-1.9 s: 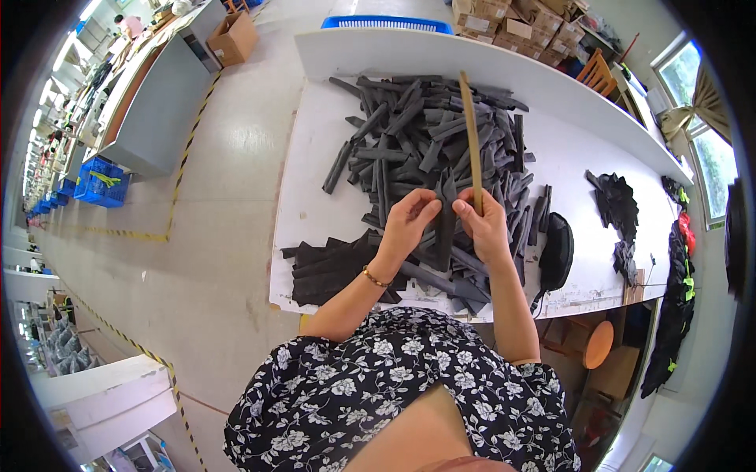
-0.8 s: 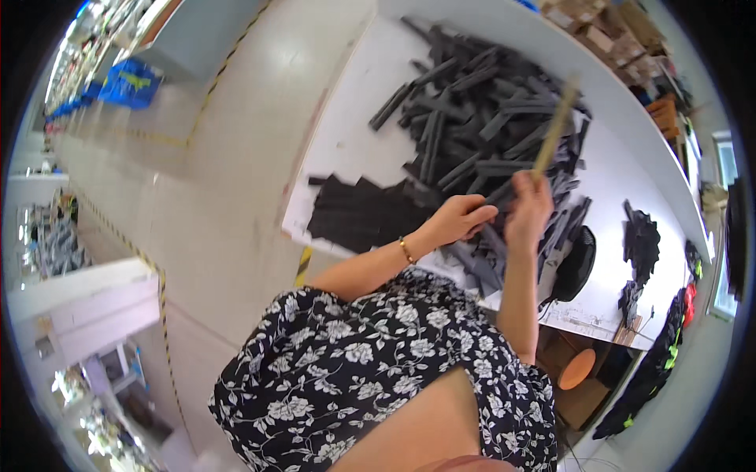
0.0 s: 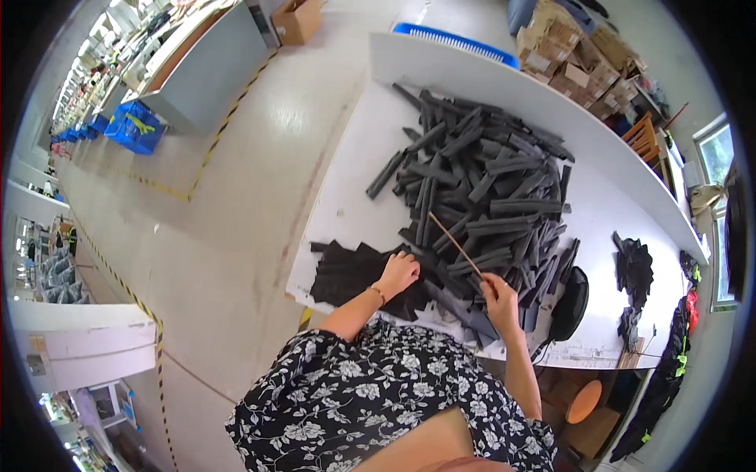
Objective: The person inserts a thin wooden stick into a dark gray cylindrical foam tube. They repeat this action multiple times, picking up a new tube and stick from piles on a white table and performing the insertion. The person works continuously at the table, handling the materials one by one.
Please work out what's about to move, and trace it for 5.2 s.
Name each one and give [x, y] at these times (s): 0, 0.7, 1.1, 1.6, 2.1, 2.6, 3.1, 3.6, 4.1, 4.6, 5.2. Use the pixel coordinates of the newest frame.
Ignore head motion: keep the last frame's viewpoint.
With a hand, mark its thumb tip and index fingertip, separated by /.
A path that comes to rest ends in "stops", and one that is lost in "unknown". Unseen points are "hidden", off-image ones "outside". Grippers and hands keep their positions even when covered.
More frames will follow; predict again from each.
thin wooden stick: [457, 248] [470, 267] [454, 267] [406, 220] [438, 285] [426, 270] [495, 206] [513, 197] [501, 194] [489, 221] [423, 287]
dark gray fabric tube: [404, 251] [406, 244] [417, 251] [410, 238] [418, 245] [402, 219] [433, 248] [469, 282] [466, 269] hidden hidden
left hand: [417, 277]/[415, 273] [407, 239]/[407, 233] [441, 264]/[441, 259] [417, 231]/[429, 229] [387, 198]/[411, 201] [391, 196]/[403, 209] [415, 183]/[428, 195] [448, 206]/[453, 212] [474, 243]/[477, 247] [377, 284]/[376, 279] [374, 278]/[373, 274]
right hand: [486, 285]/[486, 276] [514, 291]/[511, 284] [468, 283]/[464, 269] [435, 275]/[435, 265] [458, 323]/[449, 324] [450, 319]/[447, 317] [462, 284]/[480, 260] [495, 276]/[491, 282] [490, 255]/[490, 255] [509, 268]/[510, 258] [464, 303]/[462, 297]

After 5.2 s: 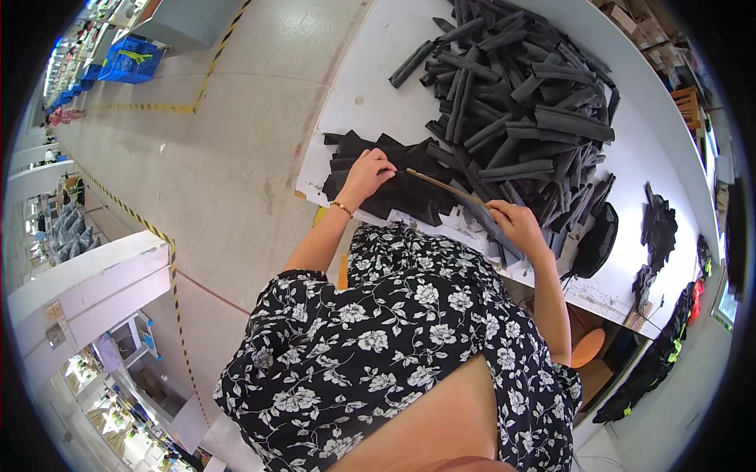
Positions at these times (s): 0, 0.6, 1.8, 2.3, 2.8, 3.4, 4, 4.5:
thin wooden stick: [449, 189] [442, 146] [499, 193] [496, 204] [422, 156] [568, 123] [573, 111] [574, 118]
dark gray fabric tube: [387, 175] [438, 148] [495, 141] [437, 106] [469, 223] [497, 183] [517, 188] hidden
left hand: [392, 175]/[392, 171] [466, 174]/[467, 155] [494, 108]/[504, 124] [450, 66]/[459, 74] [443, 70]/[460, 82] [514, 158]/[515, 159] [522, 178]/[520, 196] [407, 165]/[404, 161]
right hand: [494, 213]/[492, 206] [476, 193]/[470, 180] [496, 222]/[489, 222] [493, 258]/[496, 257] [454, 238]/[458, 232] [540, 174]/[546, 165] [540, 170]/[538, 167] [569, 175]/[569, 168]

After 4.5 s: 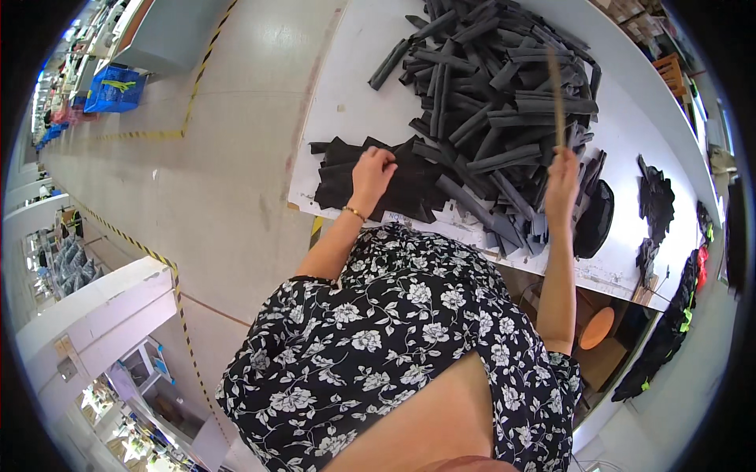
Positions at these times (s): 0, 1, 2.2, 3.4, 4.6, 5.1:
thin wooden stick: [558, 100] [448, 161] [434, 182] [658, 95] [495, 72] [484, 119]
dark gray fabric tube: hidden [379, 148] [407, 140] [568, 111] [488, 179] hidden
left hand: [394, 166]/[391, 162] [384, 147]/[385, 143] [386, 99]/[397, 106] [471, 221]/[467, 225] [491, 140]/[496, 157] [425, 187]/[423, 183]
right hand: [558, 159]/[558, 152] [499, 184]/[497, 178] [466, 227]/[466, 230] [616, 115]/[611, 121] [511, 143]/[510, 146] [527, 166]/[524, 157]

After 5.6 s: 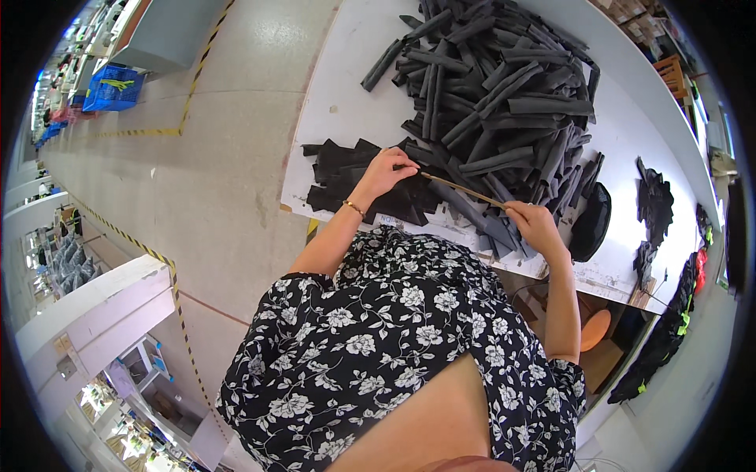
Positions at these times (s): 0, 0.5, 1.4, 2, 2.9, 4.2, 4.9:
thin wooden stick: [463, 190] [465, 195] [469, 205] [483, 216] [502, 231] [479, 85] [497, 84]
dark gray fabric tube: [403, 169] [415, 157] [439, 156] [403, 234] [366, 91] [437, 124] [443, 138]
left hand: [415, 173]/[416, 167] [396, 146]/[389, 138] [424, 105]/[440, 118] [334, 94]/[348, 92] [366, 86]/[354, 79] [436, 116]/[412, 90] [444, 140]/[436, 116]
right hand: [512, 212]/[509, 208] [454, 193]/[447, 187] [498, 259]/[495, 261] [527, 291]/[526, 304] [547, 266]/[541, 274] [467, 148]/[468, 148] [485, 141]/[482, 151]

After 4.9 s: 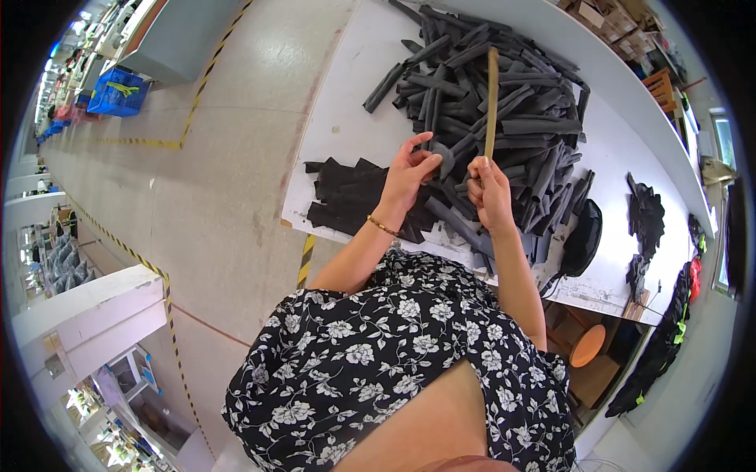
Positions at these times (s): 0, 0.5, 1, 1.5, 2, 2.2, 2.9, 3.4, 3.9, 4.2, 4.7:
thin wooden stick: [491, 106] [467, 114] [481, 172] [460, 199] [463, 199] [464, 199] [408, 150] [431, 207] [467, 194] [455, 187] [474, 204]
dark gray fabric tube: hidden hidden hidden [395, 178] [397, 180] [398, 179] [407, 159] [406, 169] [448, 144] [431, 137] [455, 148]
left hand: [441, 159]/[434, 136] [443, 165]/[435, 139] [401, 185]/[397, 180] [400, 183]/[398, 176] [404, 188]/[398, 180] [403, 188]/[399, 179] [417, 158]/[427, 156] [395, 132]/[396, 137] [439, 111]/[454, 128] [433, 97]/[441, 108] [466, 108]/[473, 109]
right hand: [479, 160]/[477, 170] [470, 171]/[464, 174] [517, 212]/[517, 206] [507, 222]/[505, 216] [512, 220]/[510, 216] [513, 220]/[510, 216] [444, 196]/[443, 194] [456, 250]/[453, 245] [468, 248]/[468, 247] [455, 242]/[460, 235] [475, 262]/[478, 254]

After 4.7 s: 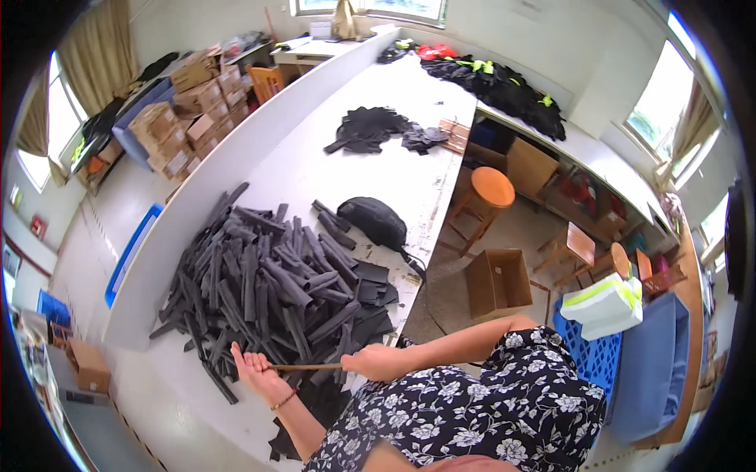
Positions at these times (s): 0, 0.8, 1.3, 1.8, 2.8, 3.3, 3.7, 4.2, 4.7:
thin wooden stick: [305, 367] [319, 374] [314, 342] [360, 412] [264, 290] [258, 298] [258, 328] [288, 332] [323, 377]
dark gray fabric tube: [265, 365] [270, 372] [261, 321] [205, 363] [285, 330] [276, 342] [278, 329] hidden hidden
left hand: [232, 352]/[235, 342] [225, 357]/[232, 346] [239, 380]/[266, 362] [189, 371]/[193, 360] [215, 380]/[232, 377] [277, 354]/[279, 351] [292, 403]/[286, 398] [333, 408]/[329, 408] [305, 413]/[303, 412]
right hand: [355, 372]/[351, 366] [374, 380]/[379, 381] [371, 334]/[385, 342] [409, 369]/[414, 369] [304, 335]/[301, 335] [292, 334]/[294, 336] [299, 327]/[293, 321] [334, 326]/[326, 323] [347, 344]/[340, 343]

